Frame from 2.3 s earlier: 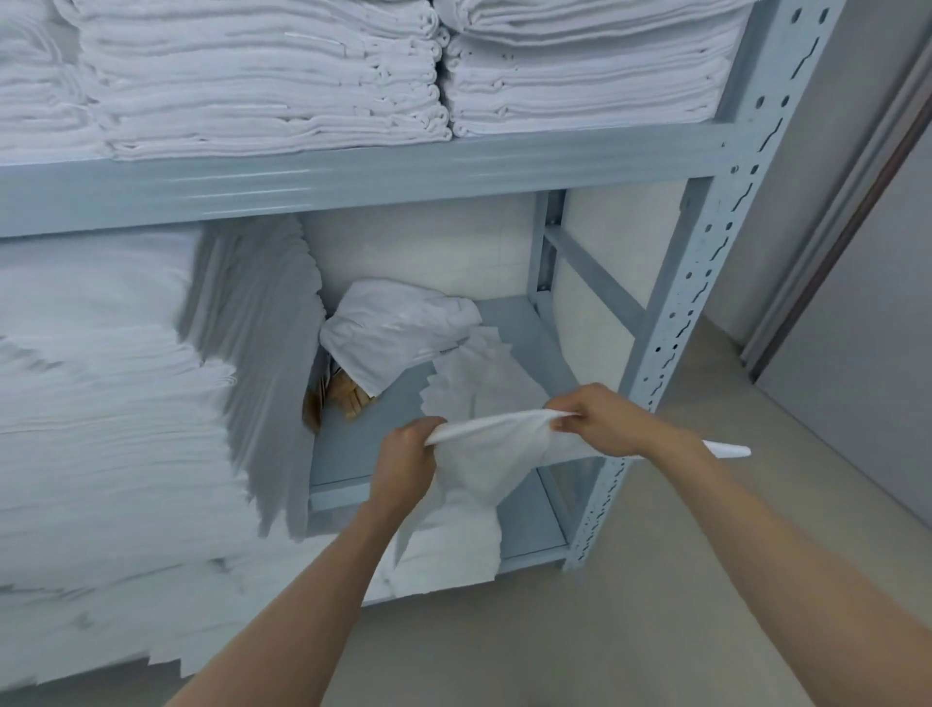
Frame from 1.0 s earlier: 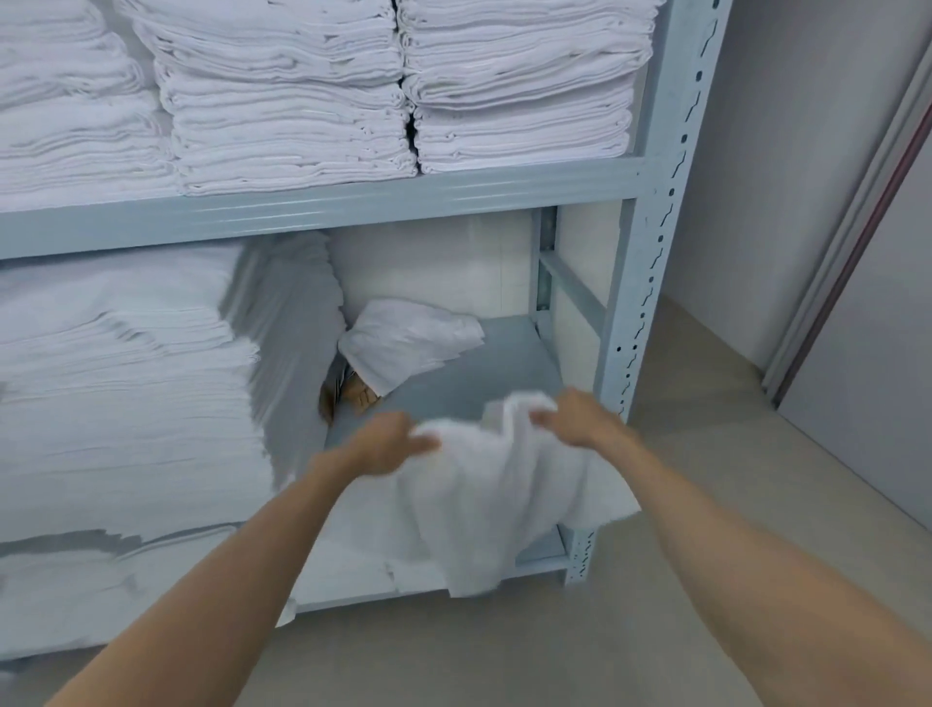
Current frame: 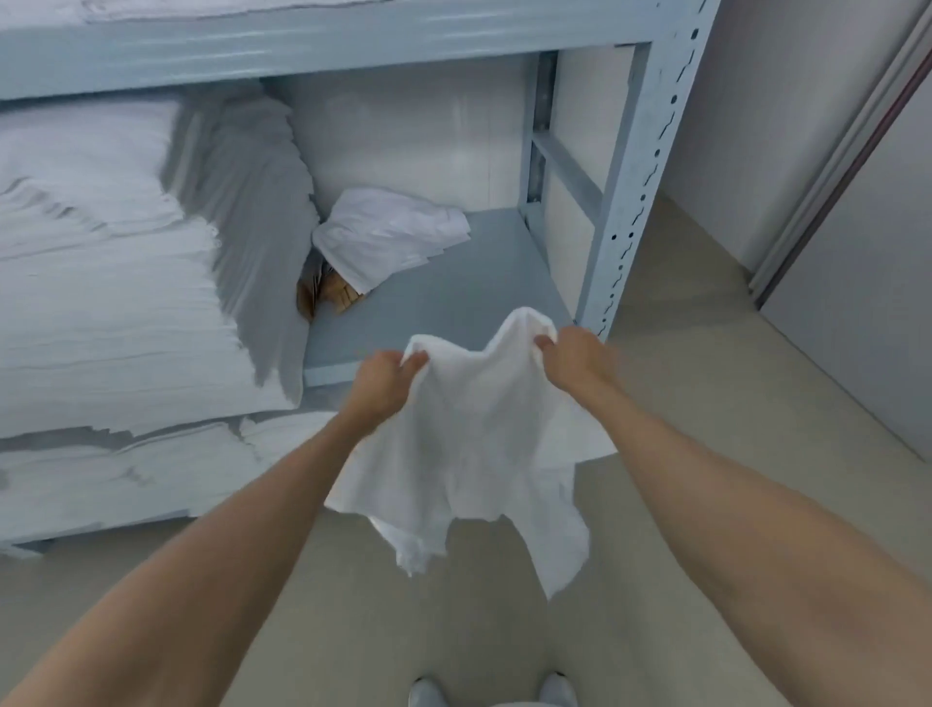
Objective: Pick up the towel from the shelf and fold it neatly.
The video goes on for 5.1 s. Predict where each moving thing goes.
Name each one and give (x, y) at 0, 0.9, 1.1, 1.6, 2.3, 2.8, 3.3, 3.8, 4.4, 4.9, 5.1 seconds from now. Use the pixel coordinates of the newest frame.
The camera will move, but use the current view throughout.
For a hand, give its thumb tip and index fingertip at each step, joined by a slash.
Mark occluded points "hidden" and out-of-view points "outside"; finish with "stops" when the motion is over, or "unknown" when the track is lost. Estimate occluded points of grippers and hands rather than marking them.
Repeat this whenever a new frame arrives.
white towel: (478, 437) (499, 458) (509, 452) (500, 421) (511, 444) (509, 444) (521, 434) (530, 436) (542, 443) (526, 457) (507, 456)
left hand: (408, 345)/(390, 383) (428, 335)/(418, 362) (423, 330)/(420, 352) (433, 326)/(422, 351) (432, 337)/(409, 356) (501, 336)/(485, 362) (530, 327)/(518, 356) (544, 328)/(518, 356) (534, 395)/(535, 354) (517, 374)/(539, 365) (502, 373)/(521, 363)
right hand: (549, 331)/(565, 350) (553, 331)/(567, 344) (551, 324)/(565, 341) (590, 328)/(599, 353) (591, 332)/(605, 356) (526, 353)/(540, 369) (541, 347)/(531, 352) (544, 346)/(538, 351) (553, 352)/(538, 360) (596, 357)/(601, 324) (602, 386)/(609, 381)

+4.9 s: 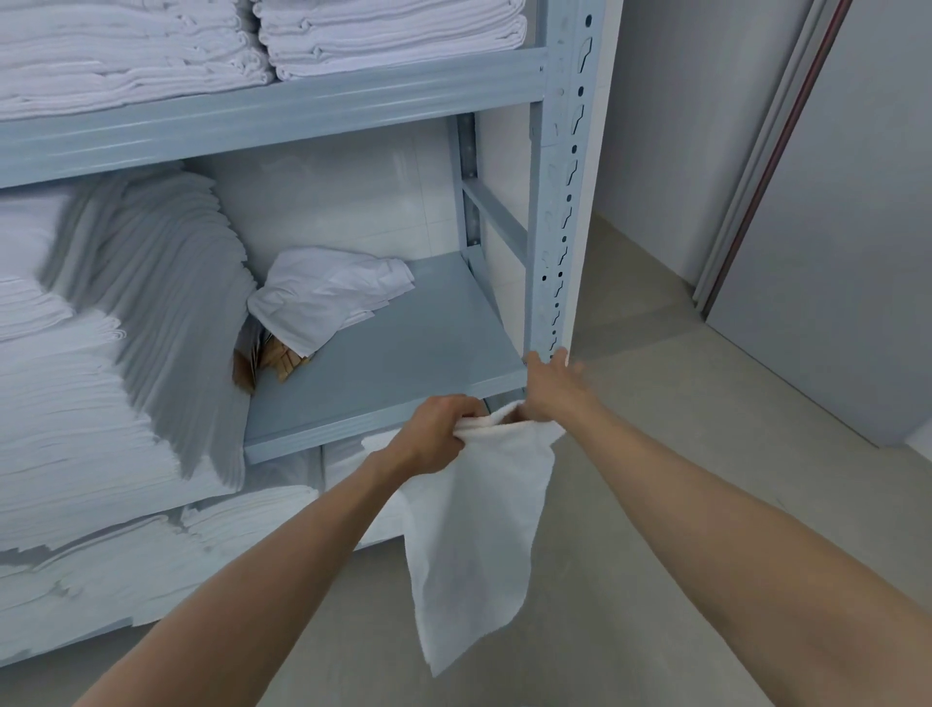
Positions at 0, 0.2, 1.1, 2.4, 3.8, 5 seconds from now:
white towel: (473, 525) (454, 526) (500, 468) (413, 458) (428, 505) (389, 515)
left hand: (453, 438)/(475, 425) (437, 439)/(456, 425) (428, 404)/(416, 409) (350, 418)/(323, 407) (421, 375)/(428, 380) (343, 393)/(348, 397)
right hand: (534, 407)/(536, 371) (546, 434)/(552, 429) (579, 363)/(559, 362) (382, 345)/(404, 359) (518, 459)/(497, 493) (504, 431)/(483, 435)

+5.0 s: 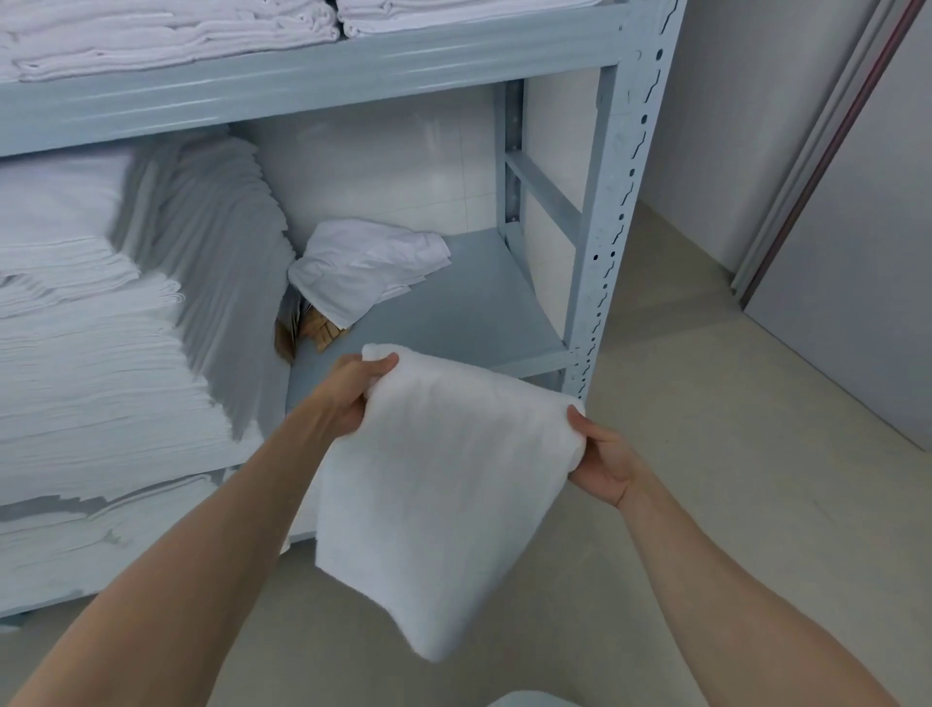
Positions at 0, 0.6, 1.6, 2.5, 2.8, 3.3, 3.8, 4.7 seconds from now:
white towel: (441, 488) (473, 480) (484, 480) (471, 476) (451, 453) (448, 198) (472, 323) (472, 325)
left hand: (399, 365)/(401, 369) (396, 371)/(389, 377) (419, 450)/(423, 409) (408, 410)/(397, 401) (393, 398)/(382, 389) (371, 186)/(380, 174) (425, 380)/(437, 364) (436, 365)/(413, 364)
right hand: (561, 411)/(535, 414) (560, 381)/(550, 408) (546, 436)/(550, 374) (535, 420)/(545, 393) (525, 403)/(522, 379) (528, 172)/(524, 149) (545, 375)/(532, 351) (521, 327)/(537, 339)

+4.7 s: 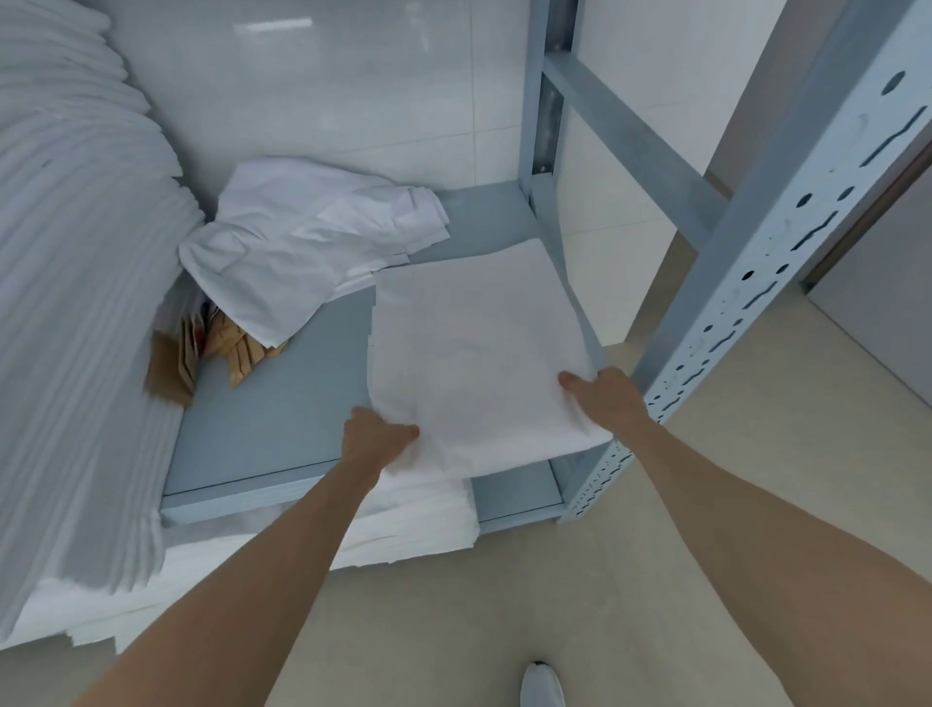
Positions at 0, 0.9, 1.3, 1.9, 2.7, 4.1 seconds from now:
white towel: (478, 361) (495, 350) (487, 354) (488, 364) (489, 365) (498, 369)
left hand: (416, 430)/(379, 422) (484, 319)/(467, 304) (399, 299)/(407, 318) (406, 308)/(429, 296) (592, 381)/(588, 358) (596, 370)/(568, 359)
right hand: (562, 372)/(585, 389) (524, 282)/(534, 264) (481, 373)/(449, 359) (535, 301)/(532, 284) (509, 288)/(517, 282) (519, 301)/(514, 284)

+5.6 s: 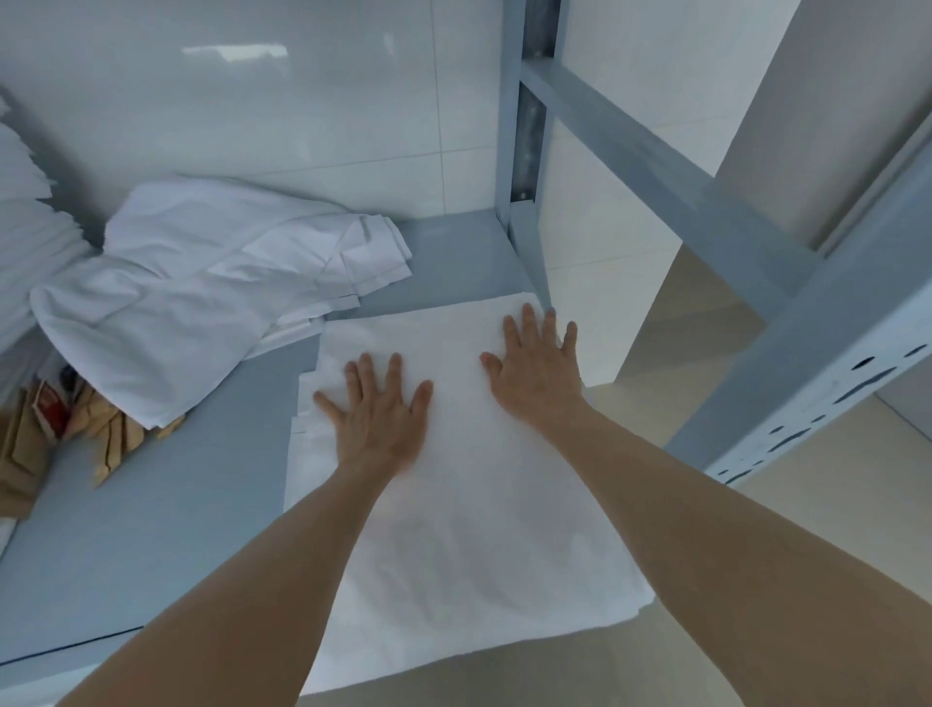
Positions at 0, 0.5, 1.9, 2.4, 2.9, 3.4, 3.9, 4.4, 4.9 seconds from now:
white towel: (211, 286) (211, 286) (211, 286) (211, 286) (211, 286) (211, 273) (226, 261) (269, 291) (265, 283)
left hand: (425, 383)/(396, 352) (426, 368)/(395, 337) (441, 471)/(424, 417) (356, 436)/(337, 391) (43, 411)/(49, 406) (87, 423)/(88, 406) (56, 339)/(100, 357) (236, 281)/(232, 290) (317, 247)/(334, 238)
right hand: (491, 350)/(511, 313) (463, 355)/(468, 319) (518, 443)/(523, 397) (443, 385)/(462, 340) (151, 423)/(167, 360) (126, 421)/(146, 379) (197, 260)/(193, 250) (402, 353)/(376, 380) (319, 179)/(353, 229)

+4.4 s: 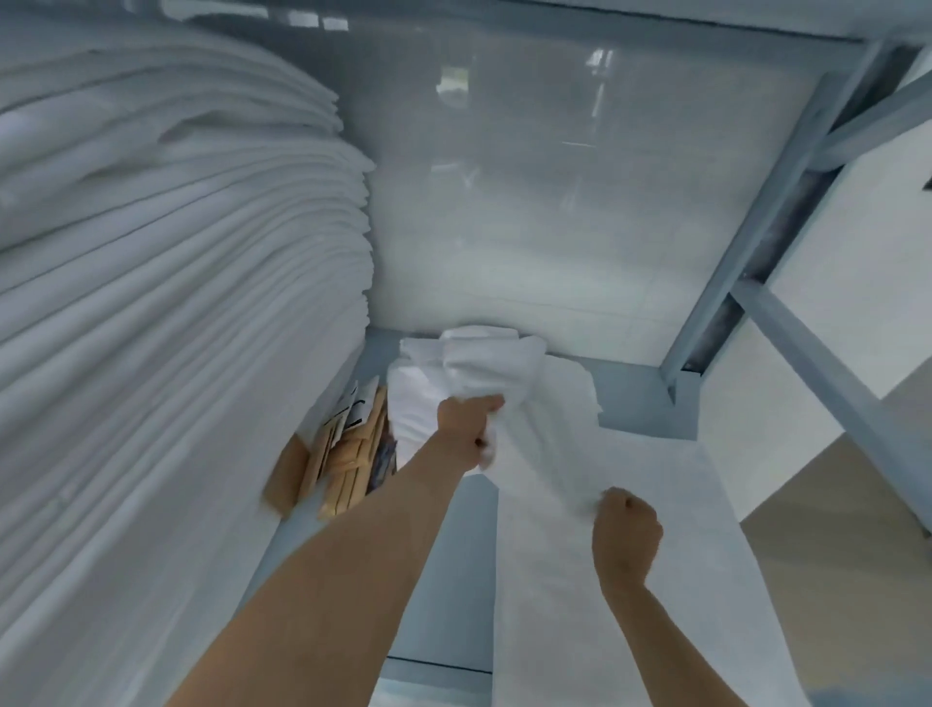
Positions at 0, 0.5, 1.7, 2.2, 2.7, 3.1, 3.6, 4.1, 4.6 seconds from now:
white towel: (495, 401) (496, 396) (725, 523) outside hidden hidden hidden hidden hidden
left hand: (507, 404)/(491, 404) (591, 409)/(599, 403) (688, 413)/(703, 452) unknown
right hand: (616, 503)/(595, 519) (613, 367)/(601, 392) outside unknown

